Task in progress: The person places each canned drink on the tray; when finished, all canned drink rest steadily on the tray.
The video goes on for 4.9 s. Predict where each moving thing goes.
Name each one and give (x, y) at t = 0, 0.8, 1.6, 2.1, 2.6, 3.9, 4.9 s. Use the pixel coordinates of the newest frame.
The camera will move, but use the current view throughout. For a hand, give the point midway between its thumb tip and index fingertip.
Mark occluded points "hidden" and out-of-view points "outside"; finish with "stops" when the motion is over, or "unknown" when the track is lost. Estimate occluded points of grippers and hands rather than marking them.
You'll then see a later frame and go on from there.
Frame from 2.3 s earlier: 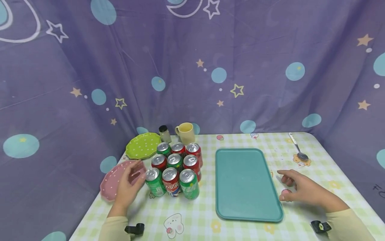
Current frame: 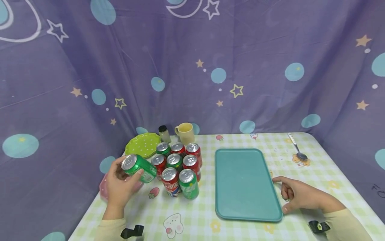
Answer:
green soda can: (139, 169) (190, 149) (244, 153) (256, 156) (259, 155) stops
left hand: (131, 163) (183, 144) (241, 148) (254, 149) (256, 148) (241, 150) (156, 168)

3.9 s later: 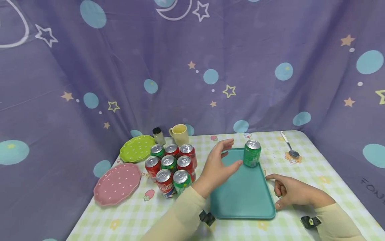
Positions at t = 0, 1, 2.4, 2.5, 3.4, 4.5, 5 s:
red cola can with blue print: (166, 183) (166, 183) (165, 184) (166, 184) (151, 173) (213, 154) (226, 153)
left hand: (233, 150) (149, 170) (162, 182) (162, 181) (145, 171) (208, 150) (221, 149)

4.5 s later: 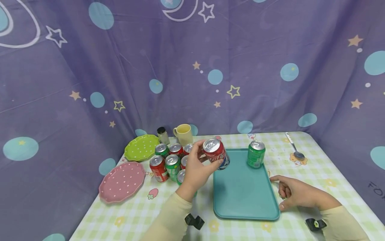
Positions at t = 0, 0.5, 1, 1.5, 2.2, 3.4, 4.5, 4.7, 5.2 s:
red cola can with blue print: (217, 153) (229, 153) (236, 154) (240, 153) stops
green soda can: (182, 177) (182, 177) (182, 177) (182, 177) (182, 177) (182, 177) (182, 177) (182, 177) (187, 184)
left hand: (211, 150) (225, 149) (231, 151) (236, 149) (236, 149) (210, 159) (174, 176) (176, 177) (181, 182)

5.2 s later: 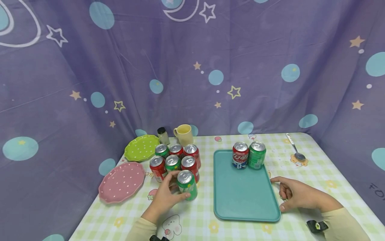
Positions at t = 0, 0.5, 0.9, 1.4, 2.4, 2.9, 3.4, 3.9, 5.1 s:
green soda can: (188, 185) (187, 185) (186, 182) (199, 168) (223, 156) stops
left hand: (181, 183) (183, 182) (181, 178) (194, 165) (218, 153) (221, 152) (221, 151) (218, 147) (149, 161)

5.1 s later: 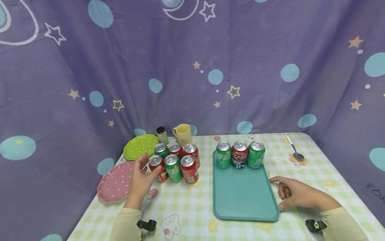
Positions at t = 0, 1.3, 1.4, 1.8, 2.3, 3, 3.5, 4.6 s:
red cola can: (158, 168) (157, 169) (156, 167) (147, 162) (144, 155) (189, 153) (227, 162) (260, 169)
left hand: (148, 161) (154, 165) (152, 165) (144, 161) (140, 155) (185, 152) (224, 159) (256, 166)

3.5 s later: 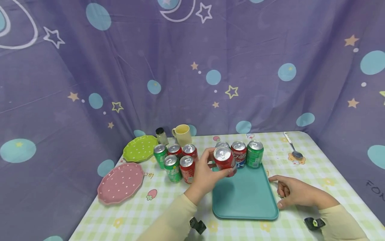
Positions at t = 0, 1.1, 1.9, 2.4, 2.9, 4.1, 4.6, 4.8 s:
red cola can: (225, 161) (258, 168) stops
left hand: (222, 159) (255, 165) (254, 163) (251, 161) (214, 154) (165, 164) (169, 167) (169, 167)

